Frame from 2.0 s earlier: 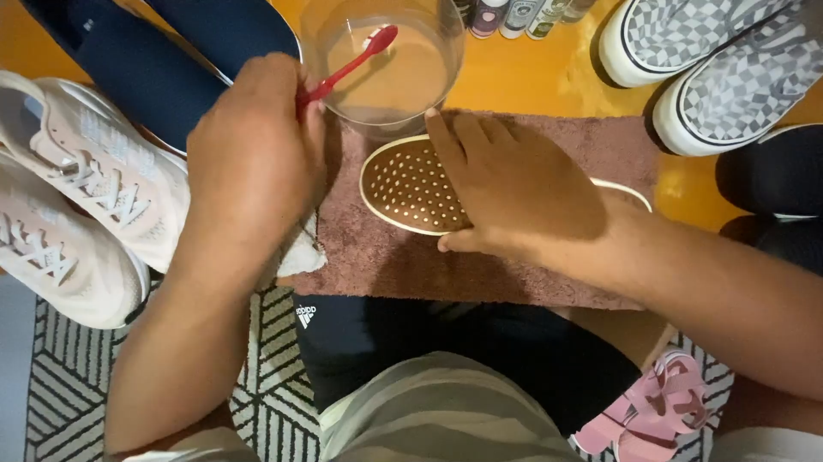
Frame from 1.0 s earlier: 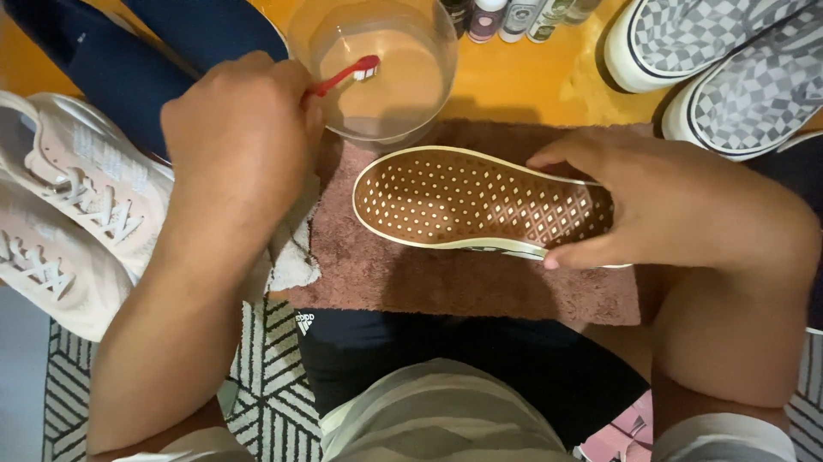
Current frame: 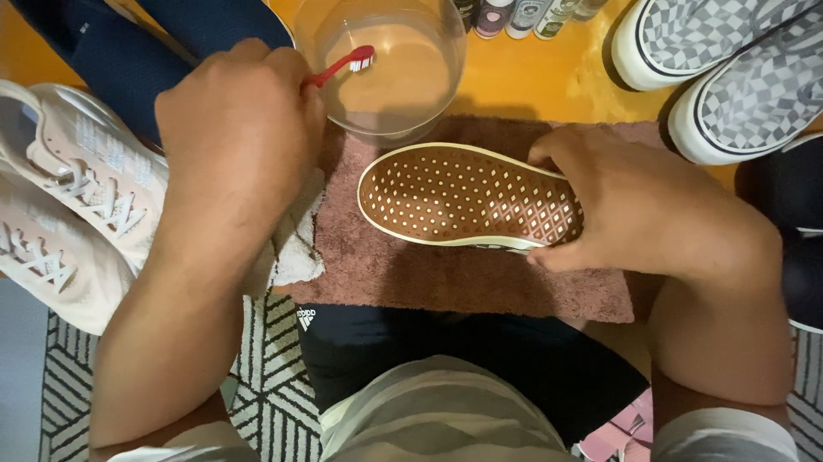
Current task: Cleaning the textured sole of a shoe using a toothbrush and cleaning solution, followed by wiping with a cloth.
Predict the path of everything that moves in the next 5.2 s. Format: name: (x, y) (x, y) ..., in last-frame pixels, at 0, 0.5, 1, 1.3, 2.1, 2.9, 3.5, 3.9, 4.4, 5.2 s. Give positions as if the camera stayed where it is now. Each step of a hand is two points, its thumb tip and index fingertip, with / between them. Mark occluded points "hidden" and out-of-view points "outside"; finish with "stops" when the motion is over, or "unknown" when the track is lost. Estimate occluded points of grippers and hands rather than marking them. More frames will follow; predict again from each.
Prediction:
red toothbrush: (319, 80) (316, 86) (311, 103) (288, 140) (404, 228) (447, 214) (473, 213) (491, 230) (485, 212) (487, 206)
sneaker with brown waffle sole: (487, 200) (486, 199) (486, 199) (481, 202) (556, 238) (539, 197) (533, 193) stops
left hand: (305, 88)/(284, 89) (298, 94)/(282, 99) (294, 117)/(282, 128) (275, 166)/(265, 130) (388, 244)/(397, 215) (426, 240)/(434, 215) (453, 236)/(464, 217) (471, 248)/(479, 238) (461, 238)/(470, 228) (460, 233)/(473, 221)
right hand: (540, 263)/(541, 181) (540, 262)/(538, 184) (541, 262)/(543, 193) (532, 259)/(529, 172) (572, 311)/(636, 268) (530, 263)/(613, 208) (533, 258)/(619, 227) (529, 258)/(616, 224) (527, 261)/(617, 230) (526, 265)/(612, 229)

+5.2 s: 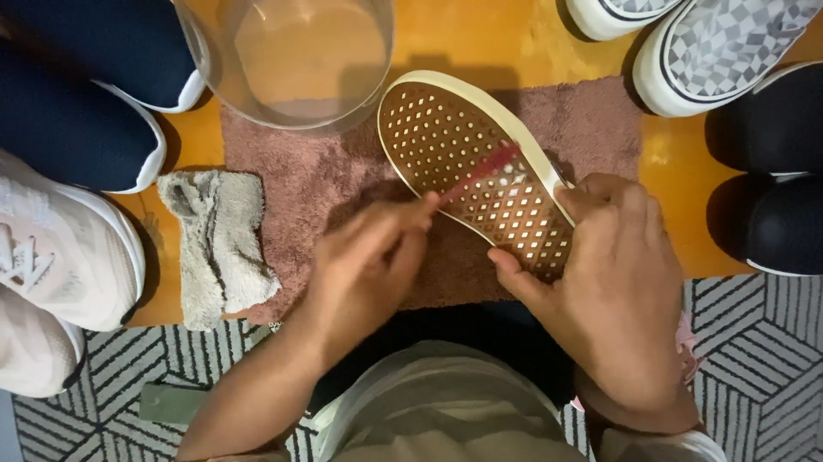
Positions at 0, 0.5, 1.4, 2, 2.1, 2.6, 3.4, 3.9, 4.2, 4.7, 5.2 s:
red toothbrush: (442, 200) (439, 193) (434, 213) (434, 229) (427, 223) (418, 214) (421, 218) (422, 215) (424, 224) stops
left hand: (417, 233)/(429, 219) (418, 223)/(428, 196) (409, 231)/(424, 233) (415, 250)/(426, 234) (405, 246)/(416, 234) (404, 238)/(412, 216) (404, 241)/(413, 221) stops

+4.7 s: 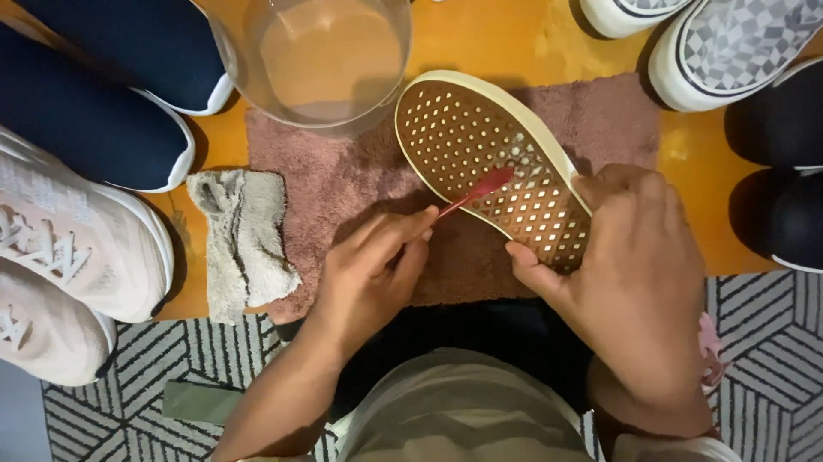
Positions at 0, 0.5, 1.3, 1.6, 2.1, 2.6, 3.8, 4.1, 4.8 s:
red toothbrush: (441, 213) (441, 216) (443, 213) (445, 218) (437, 209) (431, 208) (446, 204) (440, 194) (464, 213)
left hand: (422, 238)/(435, 215) (424, 240)/(435, 215) (423, 236)/(436, 215) (425, 241)/(438, 218) (423, 235)/(429, 222) (417, 230)/(425, 214) (430, 230)/(437, 219) (423, 225)/(430, 195) (443, 238)/(453, 209)

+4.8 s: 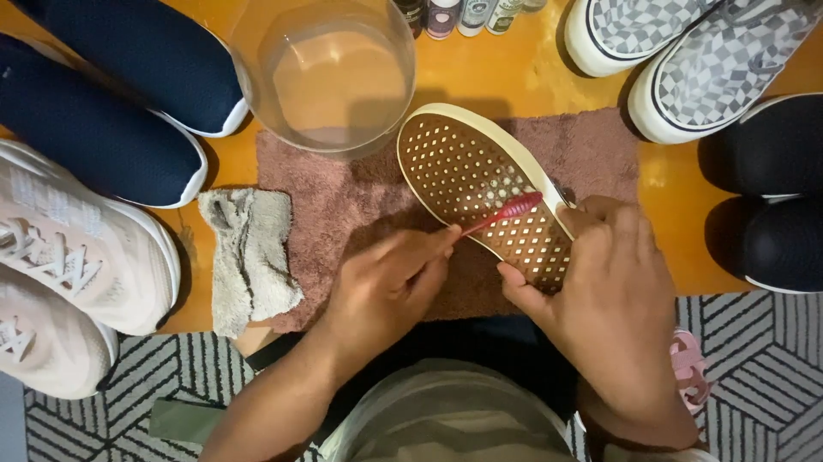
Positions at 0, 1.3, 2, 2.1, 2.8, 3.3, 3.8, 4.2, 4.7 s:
red toothbrush: (464, 234) (433, 244) (428, 243) (429, 243) (433, 248) (438, 255) (428, 254) (419, 253) (430, 263)
left hand: (445, 257)/(455, 230) (417, 267)/(427, 248) (412, 266)/(420, 245) (410, 263)/(420, 248) (419, 269)/(423, 258) (421, 277)/(431, 254) (415, 277)/(420, 256) (408, 275)/(414, 266) (411, 286)/(423, 263)

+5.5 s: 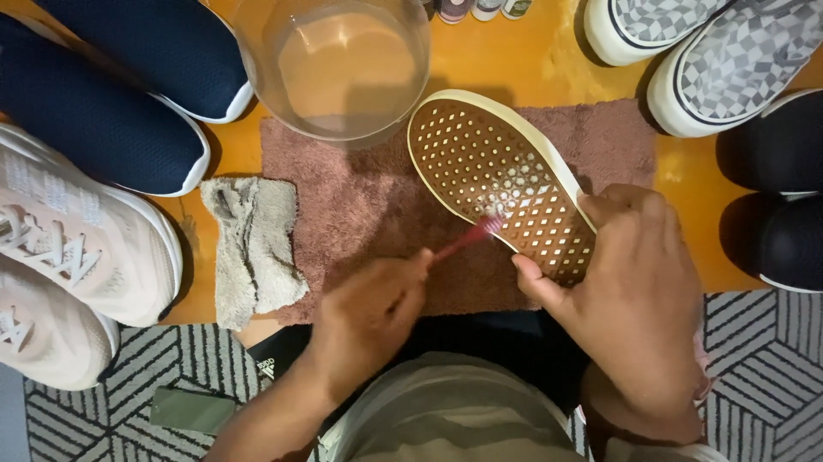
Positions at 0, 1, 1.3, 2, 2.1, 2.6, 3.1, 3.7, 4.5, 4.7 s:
red toothbrush: (436, 257) (434, 257) (427, 253) (438, 264) (433, 260) (434, 264) (413, 256) (424, 254) stops
left hand: (422, 274)/(428, 271) (419, 277)/(425, 259) (415, 278)/(419, 251) (427, 279)/(431, 277) (423, 280)/(426, 270) (418, 286)/(425, 266) (398, 277)/(407, 261) (408, 269)/(416, 254) (409, 283)/(417, 262) (408, 282)/(418, 261)

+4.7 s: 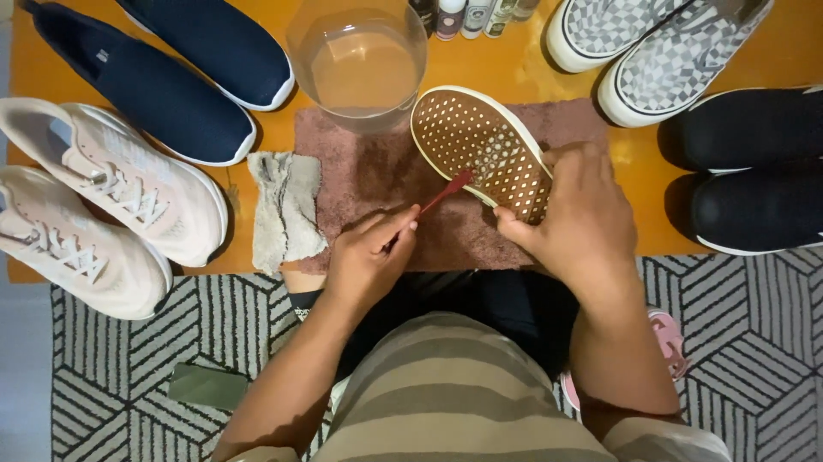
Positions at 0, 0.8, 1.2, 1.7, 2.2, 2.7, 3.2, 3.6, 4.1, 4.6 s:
red toothbrush: (423, 209) (423, 209) (427, 214) (431, 217) (427, 216) (426, 207) (431, 205) (418, 190) (427, 190) (437, 194)
left hand: (409, 228)/(417, 210) (411, 226)/(418, 209) (413, 233)/(420, 211) (419, 234)/(424, 214) (414, 231)/(421, 215) (417, 224)/(421, 204) (420, 220)/(425, 207) (413, 204)/(417, 197) (418, 204)/(423, 190) (426, 212)/(433, 192)

